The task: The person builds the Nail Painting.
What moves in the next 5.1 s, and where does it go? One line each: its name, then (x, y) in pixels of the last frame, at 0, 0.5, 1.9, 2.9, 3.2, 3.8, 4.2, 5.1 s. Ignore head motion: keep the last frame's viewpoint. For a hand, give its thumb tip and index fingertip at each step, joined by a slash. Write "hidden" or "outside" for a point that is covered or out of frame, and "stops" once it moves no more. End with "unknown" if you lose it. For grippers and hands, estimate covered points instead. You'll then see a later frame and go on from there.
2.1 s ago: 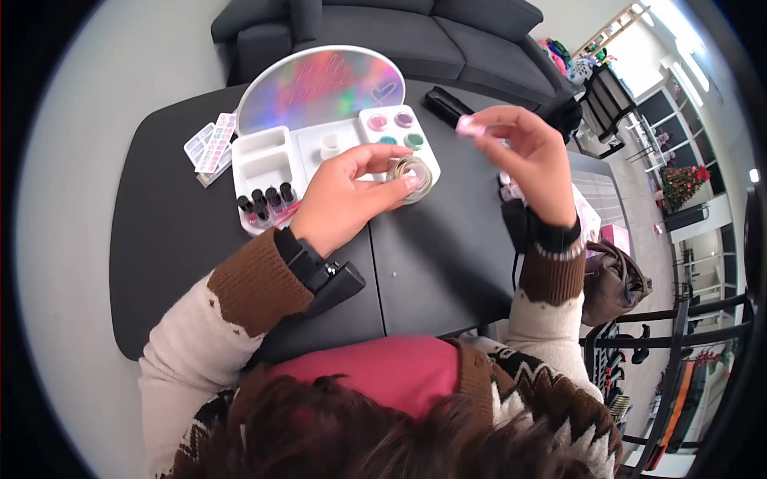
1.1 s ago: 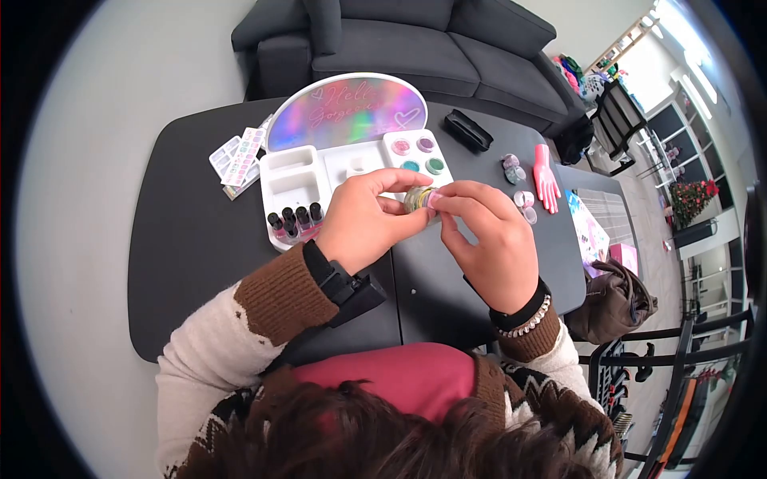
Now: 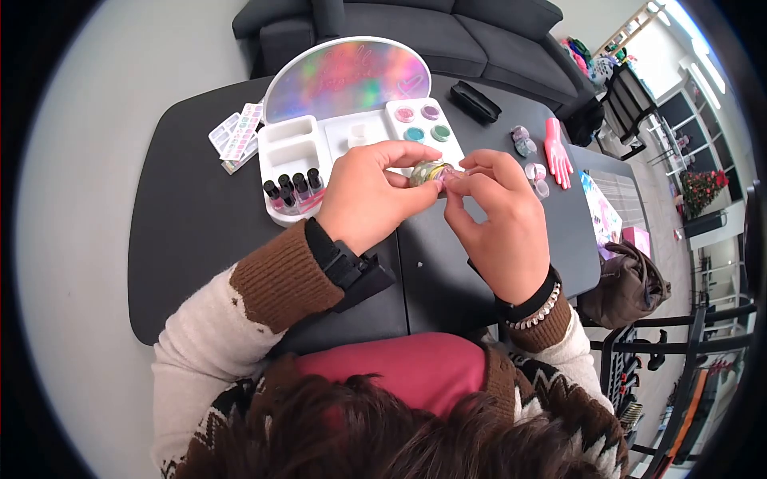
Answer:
green patterned nail sticker roll: (427, 176) (426, 176) (399, 118) (381, 144) (375, 150) (354, 153) (362, 147) (383, 146)
small pale pink sticker roll: (446, 178) (444, 177) hidden hidden hidden (354, 156) (362, 149) (386, 149)
left hand: (434, 182)/(434, 155) (435, 183)/(434, 152) (406, 132)/(378, 94) (372, 150)/(358, 101) (370, 166)/(342, 101) (337, 153)/(311, 110) (348, 132)/(330, 114) (369, 152)/(368, 143)
right hand: (455, 190)/(457, 182) (454, 194)/(452, 185) (424, 138)/(421, 119) (387, 168)/(389, 127) (382, 172)/(381, 112) (370, 157)/(360, 127) (375, 148)/(363, 132) (397, 160)/(381, 128)

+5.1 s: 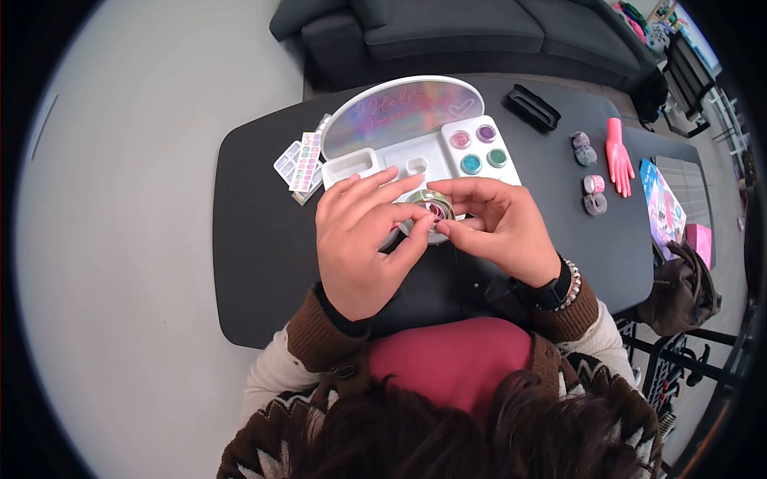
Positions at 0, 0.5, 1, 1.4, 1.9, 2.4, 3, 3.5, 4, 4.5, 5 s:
green patterned nail sticker roll: (431, 210) (434, 218) (430, 215) (431, 216) (434, 213) (436, 211) (432, 209) (430, 213) (417, 214) (326, 179) (360, 202)
small pale pink sticker roll: (434, 212) (437, 216) (433, 217) (434, 218) (447, 235) (437, 217) (435, 218) (428, 223) (419, 229) hidden hidden
left hand: (419, 217)/(416, 212) (416, 229)/(430, 219) (414, 231)/(418, 227) (416, 230)/(420, 227) (439, 246)/(442, 249) (426, 226)/(422, 230) (422, 223)/(420, 216) (416, 223)/(409, 223) (415, 237)/(399, 177) (329, 191)/(319, 162) (345, 199)/(354, 185)
right hand: (444, 223)/(430, 185) (450, 213)/(434, 191) (452, 220)/(433, 186) (454, 219)/(433, 189) (457, 220)/(437, 199) (450, 221)/(441, 187) (446, 223)/(440, 184) (442, 228)/(437, 194) (433, 239)/(420, 189) (485, 223)/(485, 161) (603, 206)/(617, 183)

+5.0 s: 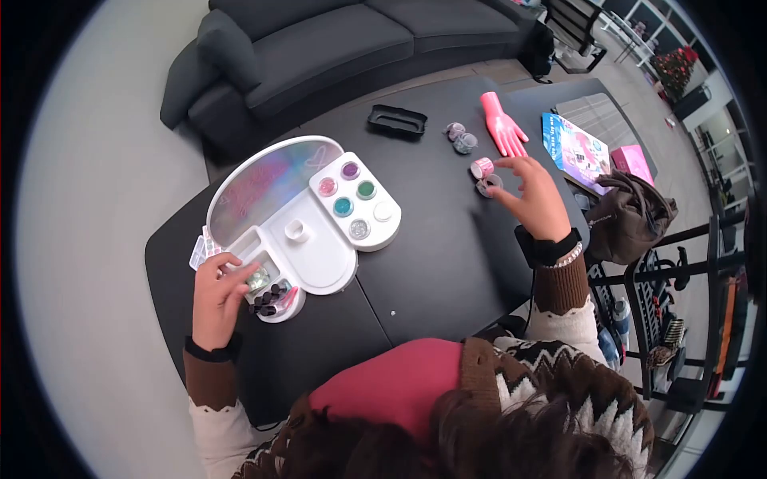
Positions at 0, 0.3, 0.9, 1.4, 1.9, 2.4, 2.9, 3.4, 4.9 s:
white patterned nail sticker roll: (488, 186) (496, 184) (430, 237) (411, 234) (392, 234) (382, 242) (387, 245) (376, 232) (386, 259)
bright pink sticker roll: (482, 168) (482, 168) (482, 168) (482, 168) (482, 168) (490, 178) (372, 251) (379, 241) (386, 258)
blue-gray sticker roll: (465, 143) (465, 143) (465, 143) (465, 143) (465, 143) (465, 143) (465, 143) (465, 143) (397, 251)
left hand: (242, 282)/(247, 266) (257, 294)/(284, 265) (429, 245)/(427, 226) (408, 241)/(399, 222) (379, 236)/(380, 219) (367, 235)/(376, 222) (366, 242)/(368, 221) (362, 234)/(369, 217) (387, 259)/(384, 234)
right hand: (492, 186)/(501, 157) (490, 191)/(503, 172) (438, 251)/(444, 211) (426, 250)/(425, 214) (481, 190)/(472, 164) (488, 186)/(478, 168) (382, 265)/(375, 239) (399, 246)/(385, 230) (410, 261)/(396, 245)

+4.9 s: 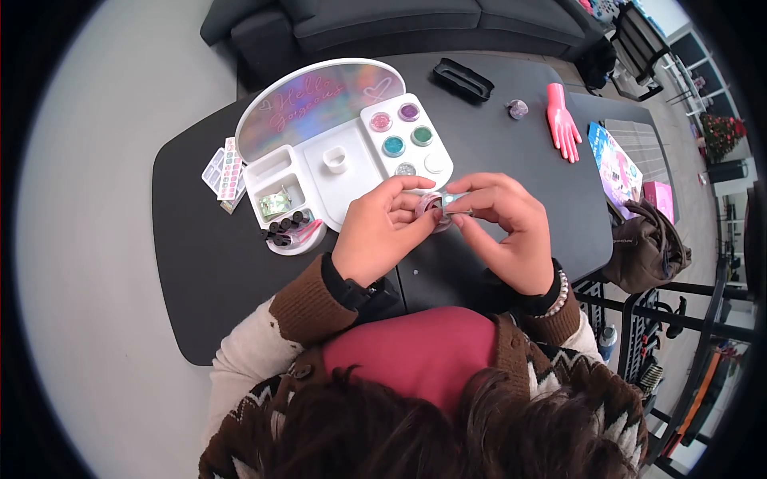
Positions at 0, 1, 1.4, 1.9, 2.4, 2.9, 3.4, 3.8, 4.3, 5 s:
white patterned nail sticker roll: (431, 211) (425, 204) (430, 204) (427, 196) (443, 209) (455, 211) stops
purple sticker roll: (516, 109) (516, 109) (516, 109) (516, 109) (516, 109) (516, 109) (474, 187) (443, 214) (469, 196) (451, 230)
left hand: (433, 211)/(433, 185) (429, 202)/(416, 164) (429, 204)/(417, 164) (426, 201)/(417, 159) (426, 197)/(425, 175) (426, 198)/(432, 187) (418, 184)/(446, 186) (427, 196)/(452, 193) (434, 206)/(435, 195) (447, 220)/(460, 211)
right hand: (462, 218)/(455, 197) (449, 217)/(450, 202) (447, 227)/(445, 215) (444, 218)/(440, 201) (443, 224)/(438, 170) (509, 137)/(517, 114) (478, 182)/(480, 161) (455, 215)/(459, 202) (479, 204)/(479, 183) (465, 225)/(464, 215)

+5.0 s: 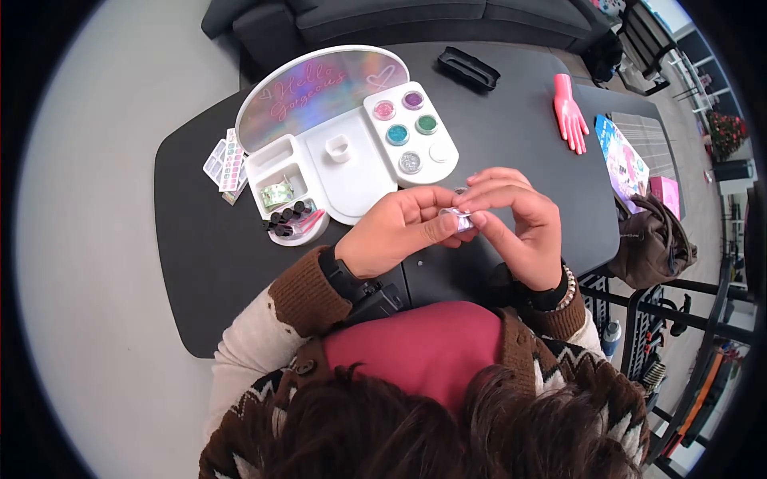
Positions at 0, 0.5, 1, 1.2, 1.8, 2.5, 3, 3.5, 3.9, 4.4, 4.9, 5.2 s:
white patterned nail sticker roll: (461, 200) (461, 200) (461, 200) (461, 200) (461, 200) (460, 200) (458, 199) (457, 214) (412, 222) (287, 178) stops
purple sticker roll: (458, 220) (482, 201) (446, 202) (462, 238) (453, 221) (465, 200) (458, 197) hidden hidden hidden hidden hidden
left hand: (453, 209)/(467, 200) (430, 180)/(453, 178) (434, 196)/(456, 186) (460, 247)/(465, 229) (438, 192)/(465, 203) (445, 226)/(454, 205) (446, 230)/(449, 208) (441, 234)/(464, 194) (397, 231)/(413, 194) (289, 193)/(279, 163) (229, 161)/(223, 145) (239, 190)/(212, 137)
right hand: (472, 214)/(471, 204) (518, 209)/(518, 208) (446, 252)/(430, 226) (489, 233)/(486, 208) (466, 223)/(463, 215) (470, 194)/(473, 190) (470, 206)/(464, 181) (471, 214)/(461, 195) (444, 223)/(425, 194) (457, 210)/(443, 190) (459, 207)/(446, 189) (462, 202)/(448, 186)

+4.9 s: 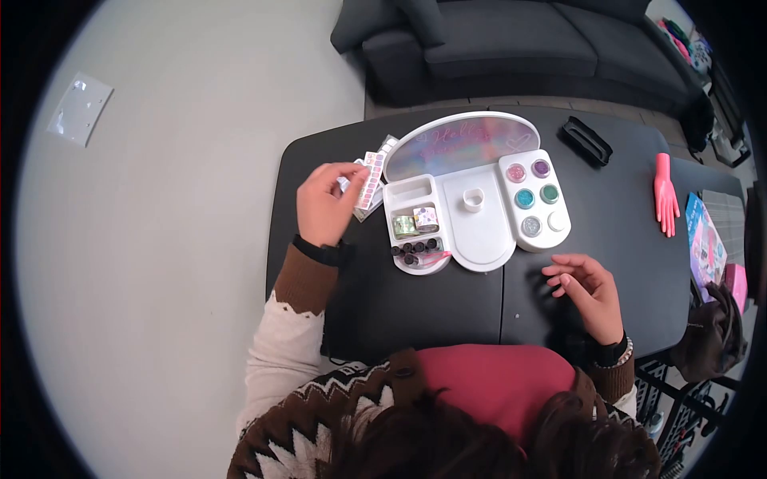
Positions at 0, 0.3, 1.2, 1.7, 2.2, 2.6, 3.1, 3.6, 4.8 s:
clear plastic false nail case: (352, 182) (356, 180) (343, 182) (384, 186) (377, 172) stops
pastel nail sticker sheet: (370, 180) (370, 180) (370, 180) (370, 180) (370, 180) (370, 180) (370, 180) (370, 180) (345, 188)
gray sheet of white nail stickers: (387, 147) (387, 147) (387, 147) (387, 147) (386, 146) (391, 146) (339, 123) (392, 171) hidden
left hand: (372, 183)/(368, 168) (370, 209)/(350, 153) (342, 182)/(329, 160) (395, 180)/(389, 154) (380, 153)/(369, 145) (381, 154)/(379, 148) (322, 121)/(319, 118) (385, 176)/(382, 161) (332, 194)/(327, 187)
right hand: (562, 274)/(554, 256) (565, 270)/(557, 253) (564, 252)/(556, 235) (510, 249)/(498, 230) (512, 245)/(502, 231) (518, 235)/(509, 220) (539, 245)/(534, 205) (540, 259)/(537, 217) (472, 249)/(459, 206)

